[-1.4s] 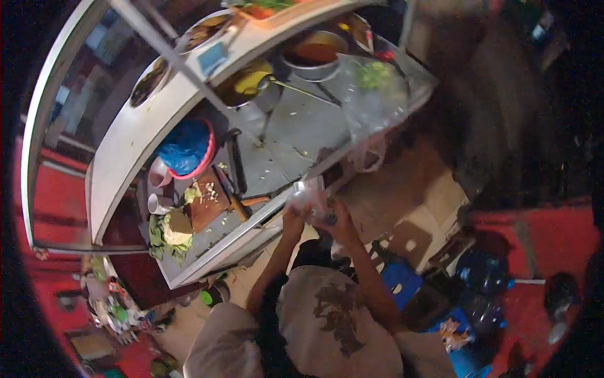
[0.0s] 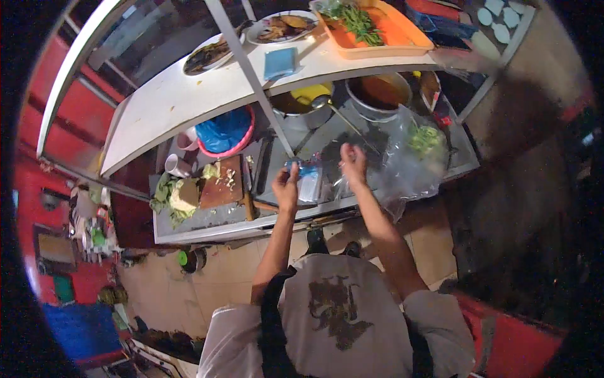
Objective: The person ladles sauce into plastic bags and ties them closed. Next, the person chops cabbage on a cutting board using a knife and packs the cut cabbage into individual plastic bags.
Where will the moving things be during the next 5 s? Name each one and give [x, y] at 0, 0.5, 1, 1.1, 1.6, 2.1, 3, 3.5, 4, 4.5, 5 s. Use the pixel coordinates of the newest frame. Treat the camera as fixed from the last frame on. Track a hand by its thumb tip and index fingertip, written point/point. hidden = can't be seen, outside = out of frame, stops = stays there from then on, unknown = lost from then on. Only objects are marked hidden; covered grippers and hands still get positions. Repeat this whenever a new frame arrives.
stack of clear plastic bags: [308, 185] [305, 184] [305, 184] [305, 184] [307, 191] [298, 158] [316, 224] [312, 224] [305, 214] [300, 215] [270, 205]
blue plastic wrapper: [303, 172] [291, 208] [292, 220] [281, 234] [263, 243] [254, 226] [276, 204] [292, 205] [296, 211] [299, 215] [271, 206]
loose clear plastic bags: [338, 176] [349, 146] [349, 146] [349, 146] [349, 146] [349, 146] [349, 146] [349, 146] [349, 146] [349, 146] [356, 145]
left hand: [298, 167]/[299, 174] [270, 215]/[282, 218] [275, 231]/[282, 224] [276, 232]/[280, 226] [251, 242]/[255, 237] [247, 225]/[253, 215] [274, 204]/[280, 198] [303, 212]/[300, 204] [283, 211]/[298, 201] [311, 214]/[316, 210] [266, 199]/[275, 196]
right hand: [342, 146]/[342, 150] [319, 178]/[320, 166] [311, 216]/[310, 217] [300, 227]/[302, 228] [321, 190]/[292, 185] [306, 168]/[301, 160] [308, 238]/[309, 240] [307, 233]/[310, 239] [319, 214]/[324, 210] [331, 223]/[330, 214] [355, 152]/[363, 148]

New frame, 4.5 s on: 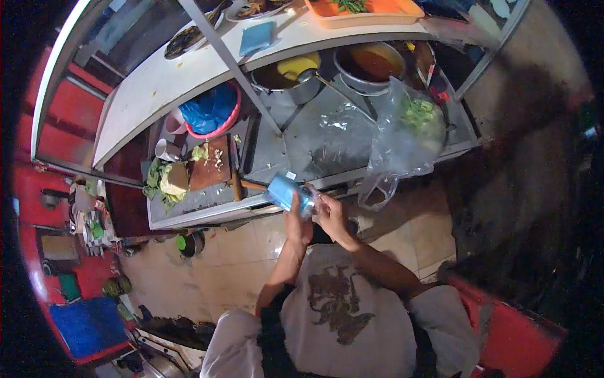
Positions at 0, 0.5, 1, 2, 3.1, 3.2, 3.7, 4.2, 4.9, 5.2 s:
stack of clear plastic bags: [287, 194] [256, 184] [264, 179] [358, 340] [337, 354] stops
blue plastic wrapper: [287, 194] [258, 185] [265, 180] [359, 338] [337, 354] stops
loose clear plastic bags: [340, 120] [345, 119] [363, 136] [296, 330] [325, 309] [324, 317] [328, 351] [336, 362] [342, 362] [342, 362]
small clear plastic bag: hidden hidden hidden hidden hidden hidden hidden hidden [312, 370] [308, 355]
left hand: [295, 193]/[302, 188] [249, 178]/[258, 175] [263, 176]/[271, 176] [353, 355]/[357, 349] [332, 306]/[339, 305] [330, 311]/[335, 309] [338, 336]/[336, 334] [331, 350]/[336, 356] [333, 356]/[341, 364] [301, 353]/[305, 364]
right hand: [318, 201]/[317, 192] [343, 127]/[353, 123] [353, 141]/[358, 140] [299, 332]/[299, 332] [324, 315]/[324, 314] [324, 330]/[325, 328] [326, 357]/[327, 359] [333, 365]/[332, 368] [308, 367]/[310, 367] [306, 354]/[307, 355]

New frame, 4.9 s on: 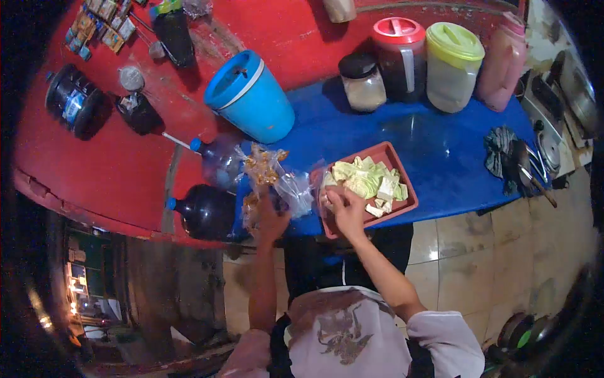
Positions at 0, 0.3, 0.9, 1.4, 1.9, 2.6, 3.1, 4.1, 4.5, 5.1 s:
small clear plastic bag: [323, 184] [310, 249] [283, 234] [285, 260] [309, 255] [328, 230] [330, 233] [292, 265] [271, 256] [300, 259]
tied packet of orange sauce: [274, 216] [274, 216] [274, 216] [274, 216] [274, 216] [274, 216] [274, 216] [274, 216] [270, 217] [306, 260]
cut cabbage pieces: hidden hidden hidden hidden [354, 191] [333, 215] [335, 218] [286, 249] [271, 257] hidden
left hand: [290, 209]/[274, 190] [318, 264]/[314, 230] [264, 236]/[263, 232] [281, 259]/[278, 259] [298, 253]/[304, 250] [325, 221]/[332, 213] [325, 220]/[329, 211] [288, 271]/[286, 252] [275, 264]/[267, 248] [291, 263]/[295, 244]
right hand: [329, 193]/[327, 190] [313, 253]/[311, 251] [304, 224]/[306, 227] [290, 262]/[295, 260] [355, 194]/[353, 184] [335, 220]/[337, 207] [334, 223]/[342, 207] [305, 269]/[303, 265] [275, 220]/[274, 214] [309, 274]/[297, 260]

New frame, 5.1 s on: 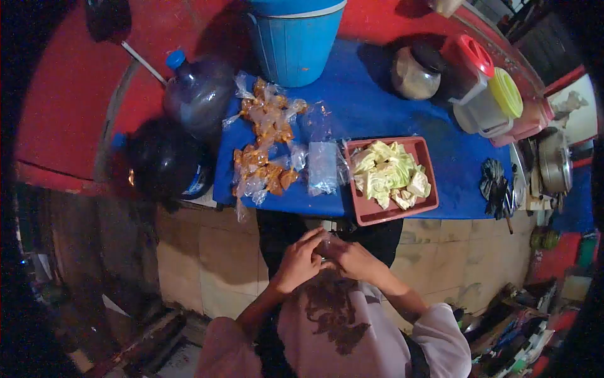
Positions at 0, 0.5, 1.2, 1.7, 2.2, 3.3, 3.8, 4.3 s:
small clear plastic bag: [327, 249] [360, 250] [380, 256] [355, 232] [315, 222] [334, 213] [341, 214] [337, 94]
tied packet of orange sauce: [328, 248] [347, 261] [381, 285] [353, 252] [327, 220] hidden [346, 229] hidden
cut cabbage pieces: hidden hidden [364, 278] [335, 250] [305, 221] hidden [340, 217] hidden
left hand: [318, 254]/[324, 231] [364, 273]/[378, 250] [396, 266]/[400, 250] [360, 264]/[363, 240] [322, 237]/[331, 237] [333, 214]/[335, 204] [345, 210]/[349, 207] [323, 175]/[322, 164]
right hand: [334, 265]/[321, 249] [376, 278]/[368, 268] [409, 254]/[407, 244] [385, 224]/[375, 233] [360, 253]/[356, 253] [344, 214]/[346, 208] [356, 201]/[352, 197] [351, 93]/[355, 84]

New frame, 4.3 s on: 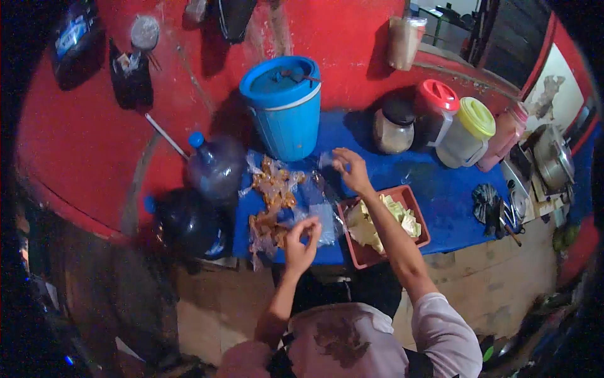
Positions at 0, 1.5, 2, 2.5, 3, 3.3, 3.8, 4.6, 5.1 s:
small clear plastic bag: [329, 162] [332, 143] stops
small clear plastic bag: hidden [326, 295] [323, 307] [267, 312] [265, 312] [263, 312] [261, 312] [331, 283] [364, 275]
cut cabbage pieces: hidden hidden hidden hidden hidden hidden hidden [391, 226] [409, 223]
left hand: [316, 227]/[315, 220] [304, 299]/[296, 304] [312, 308]/[314, 302] [264, 322]/[260, 313] [277, 361]/[273, 354] [281, 359]/[275, 353] [264, 331]/[259, 322] [322, 292]/[325, 280] [352, 282]/[358, 278]
right hand: [334, 161]/[337, 153] [337, 305]/[341, 306] [335, 287]/[336, 280] [318, 305]/[321, 305] [298, 296]/[300, 292] [299, 295]/[299, 292] [297, 305]/[296, 301] [352, 260]/[354, 249] [403, 237]/[404, 228]

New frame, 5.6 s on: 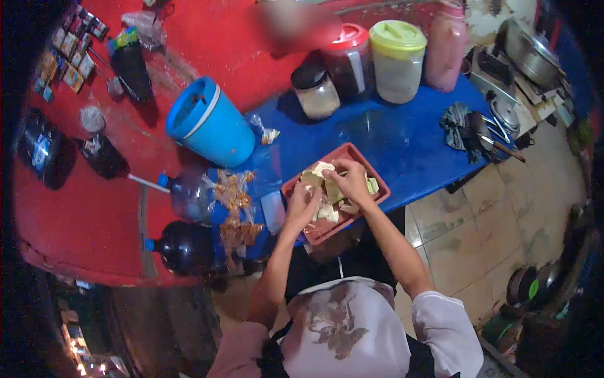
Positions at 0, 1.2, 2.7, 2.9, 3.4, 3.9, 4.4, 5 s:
small clear plastic bag: [311, 222] hidden [303, 255] [301, 246] [308, 237] [269, 257] [248, 259] [301, 191]
tied packet of orange sauce: [251, 232] [251, 232] [251, 232] [251, 232] [251, 232] [251, 232] [237, 233] hidden
cut cabbage pieces: [319, 174] [312, 184] [317, 210] [316, 215] [293, 211] [258, 259] [235, 263] hidden
left hand: [317, 187]/[315, 186] [313, 189]/[317, 192] [289, 249]/[294, 241] [285, 240]/[289, 232] [299, 223]/[299, 206] [265, 260]/[256, 243] [249, 269]/[241, 252] [241, 247]/[240, 238]
right hand: [326, 173]/[330, 167] [323, 188]/[316, 177] [330, 217]/[327, 208] [331, 219]/[327, 206] [306, 219]/[305, 203] [262, 251]/[256, 248] [240, 239]/[239, 234] [315, 208]/[303, 195]

